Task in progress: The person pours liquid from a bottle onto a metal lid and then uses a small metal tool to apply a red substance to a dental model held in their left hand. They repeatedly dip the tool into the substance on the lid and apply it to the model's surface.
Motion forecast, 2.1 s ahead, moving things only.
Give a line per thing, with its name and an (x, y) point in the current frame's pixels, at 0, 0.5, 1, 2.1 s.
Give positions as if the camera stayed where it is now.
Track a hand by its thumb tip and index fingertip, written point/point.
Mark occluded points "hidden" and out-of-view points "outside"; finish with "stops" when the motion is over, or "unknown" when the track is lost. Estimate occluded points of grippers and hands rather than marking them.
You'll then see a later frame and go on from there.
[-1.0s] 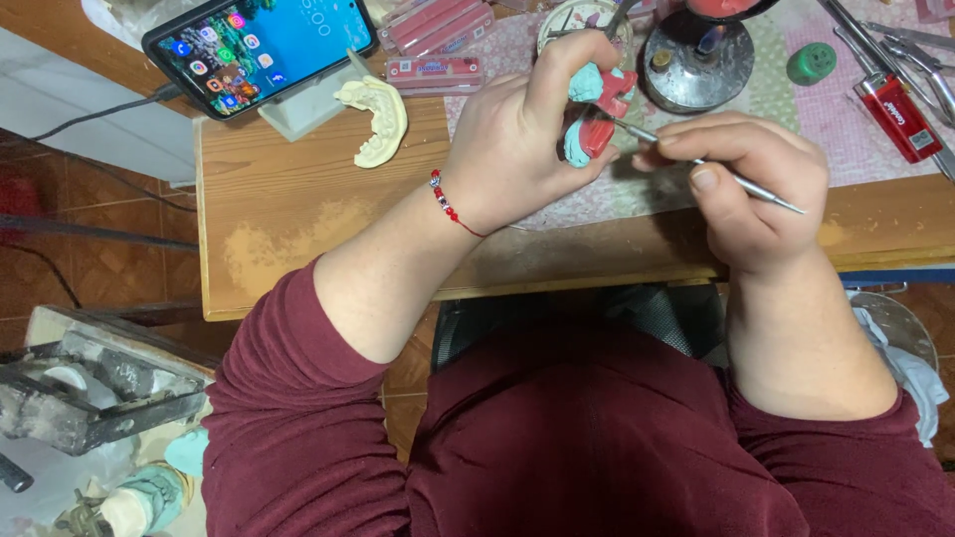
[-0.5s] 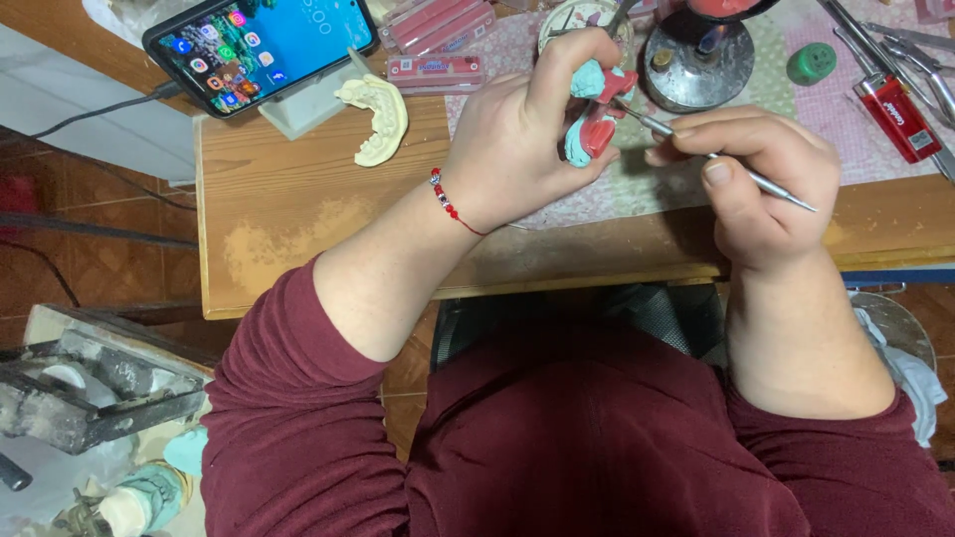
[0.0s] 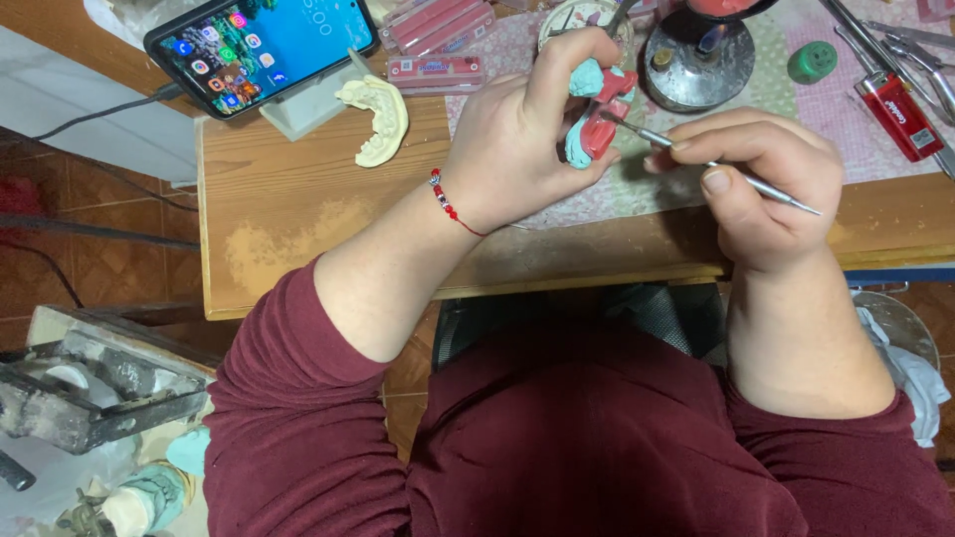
slim metal wax carving tool: (710, 161) (716, 168) (704, 165) (703, 194)
right hand: (709, 169)/(688, 150) (704, 164)/(694, 145) (689, 163)/(680, 143) (705, 191)/(688, 172)

